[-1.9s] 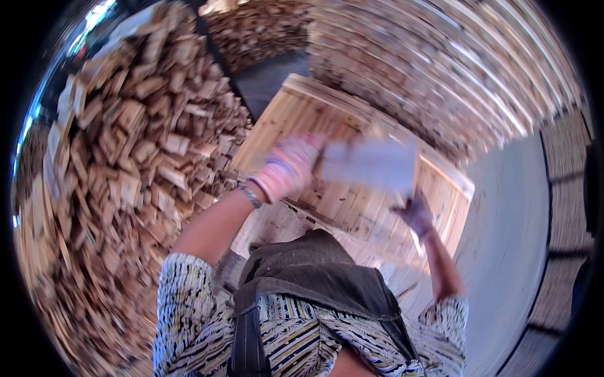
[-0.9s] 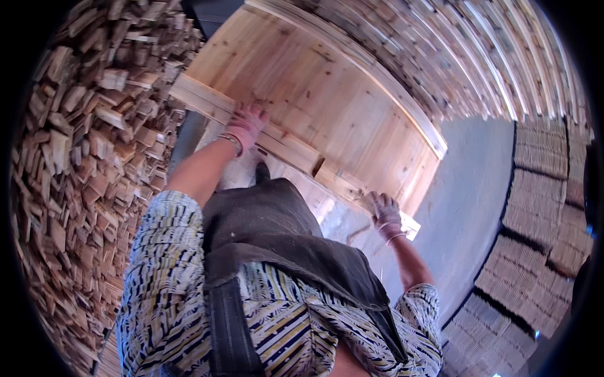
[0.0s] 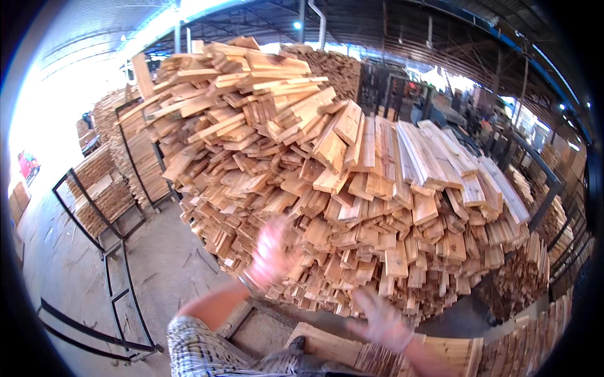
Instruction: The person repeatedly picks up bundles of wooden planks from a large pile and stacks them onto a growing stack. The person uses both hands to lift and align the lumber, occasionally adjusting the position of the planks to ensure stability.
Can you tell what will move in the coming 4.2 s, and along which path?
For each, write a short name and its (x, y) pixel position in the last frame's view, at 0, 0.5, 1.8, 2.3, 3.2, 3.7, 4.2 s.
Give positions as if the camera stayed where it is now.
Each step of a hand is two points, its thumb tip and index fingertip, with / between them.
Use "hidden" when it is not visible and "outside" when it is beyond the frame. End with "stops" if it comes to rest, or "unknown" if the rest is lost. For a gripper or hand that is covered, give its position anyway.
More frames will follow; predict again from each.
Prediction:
bundle of wooden planks: (316, 127) (317, 122) (332, 142) (306, 161) (305, 198) (363, 252) outside
left hand: (301, 249)/(289, 217) (296, 157)/(283, 111) (305, 174)/(322, 135) (284, 205)/(276, 140) (248, 177)/(276, 181) (287, 272)/(292, 264) outside/(453, 369)
right hand: (348, 326)/(356, 291) (333, 185)/(348, 136) (340, 238)/(361, 173) (356, 193)/(360, 189) (313, 221)/(314, 213) (374, 315)/(386, 286) outside

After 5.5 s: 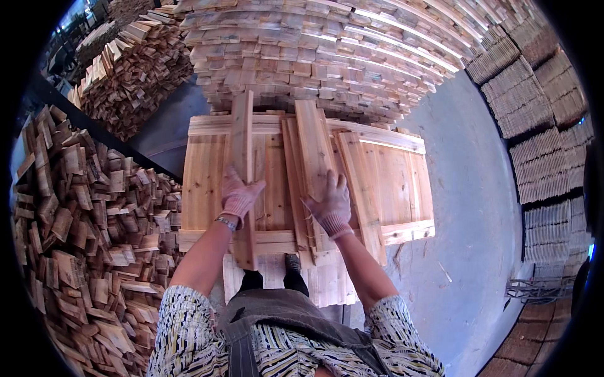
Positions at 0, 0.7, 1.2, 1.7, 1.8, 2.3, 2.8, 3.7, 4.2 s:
bundle of wooden planks: (302, 179) (256, 183) (245, 184) (253, 178) (251, 180) (253, 178) (233, 183) (264, 180) (265, 182)
left hand: (260, 184)/(226, 167) (212, 195)/(193, 178) (208, 194)/(189, 180) (211, 192)/(193, 177) (209, 194)/(191, 179) (205, 194)/(189, 178) (203, 191)/(188, 179) (195, 181)/(191, 173) (197, 158)/(191, 155)
right hand: (308, 196)/(333, 171) (220, 197)/(233, 175) (248, 202)/(259, 182) (283, 189)/(295, 166) (275, 185)/(288, 164) (315, 188)/(325, 166) (271, 193)/(286, 173) (355, 210)/(376, 188) (311, 189)/(327, 171)

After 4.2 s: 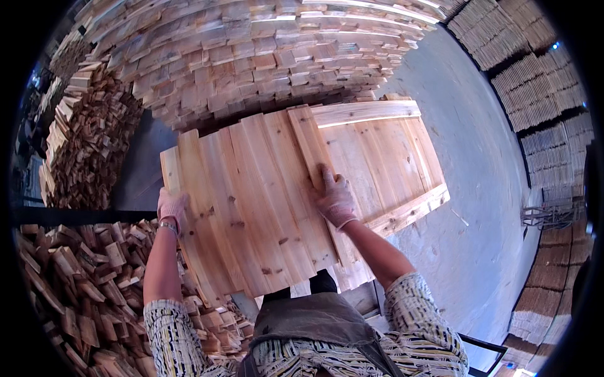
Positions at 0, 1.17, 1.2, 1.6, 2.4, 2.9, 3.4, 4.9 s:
bundle of wooden planks: (264, 203) (227, 165) stops
left hand: (184, 193)/(176, 191) (252, 337)/(236, 339) (252, 347)/(236, 351) unknown
right hand: (314, 191)/(325, 166) (288, 178)/(281, 161) (284, 187)/(275, 171) outside unknown

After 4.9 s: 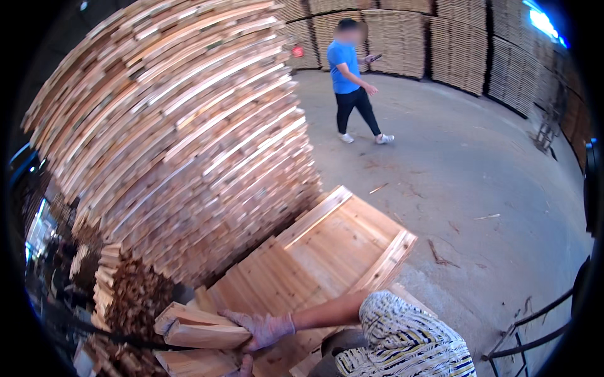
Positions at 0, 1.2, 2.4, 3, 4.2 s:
bundle of wooden planks: (200, 337) (340, 246) (337, 244) (339, 252) hidden
narrow wooden plank: hidden (250, 310) (261, 320) (304, 293) hidden
left hand: (230, 343)/(209, 332) (293, 326)/(256, 318) (288, 328)/(252, 322) (311, 301)/(294, 291) outside
right hand: (246, 349)/(222, 309) (332, 248)/(336, 226) (331, 245)/(332, 230) (296, 284)/(301, 272) (275, 356)/(259, 354)

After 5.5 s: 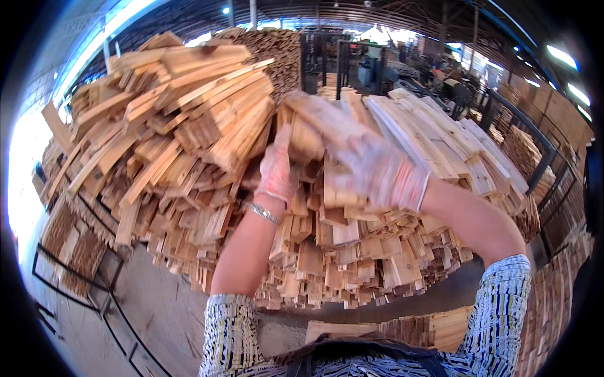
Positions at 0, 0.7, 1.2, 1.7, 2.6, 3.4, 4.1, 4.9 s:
bundle of wooden planks: (321, 132) (336, 171) (333, 169) (363, 241) (433, 184) hidden hidden outside
pair of wooden planks: hidden hidden hidden hidden hidden hidden (510, 373) outside
left hand: (280, 126)/(292, 129) (289, 149)/(306, 155) (317, 156)/(321, 158) (356, 255)/(343, 229) (425, 177)/(418, 160) outside outside outside
right hand: (353, 185)/(330, 169) (343, 258)/(335, 242) (346, 177)/(351, 138) (401, 240)/(391, 216) (474, 213)/(464, 171) unknown

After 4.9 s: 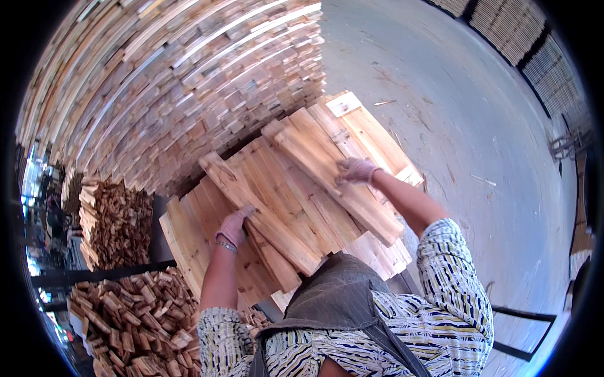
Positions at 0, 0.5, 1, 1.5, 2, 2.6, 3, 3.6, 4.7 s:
bundle of wooden planks: (330, 179) (340, 151) (368, 140) (374, 150) (372, 144) stops
pair of wooden planks: (260, 217) (261, 225) (260, 226) (261, 220) (253, 227) (220, 296) (213, 308) (252, 320) (262, 301)
narrow wooden plank: hidden (326, 188) (326, 188) (326, 188) (305, 163) (394, 238) (377, 219) (392, 223) (423, 172)
left hand: (251, 208)/(253, 210) (279, 221)/(237, 217) (277, 225)/(235, 220) (275, 220)/(235, 219) (254, 217)/(243, 218) (191, 285)/(199, 275) (188, 309)/(193, 303) (241, 316)/(245, 314) (245, 299)/(249, 291)
right hand: (335, 179)/(337, 161) (353, 180)/(354, 152) (372, 148)/(376, 131) (376, 140)/(384, 125) (317, 189)/(324, 167) (409, 219)/(402, 223) (392, 199)/(384, 200) (408, 199)/(392, 204) (426, 150)/(427, 150)

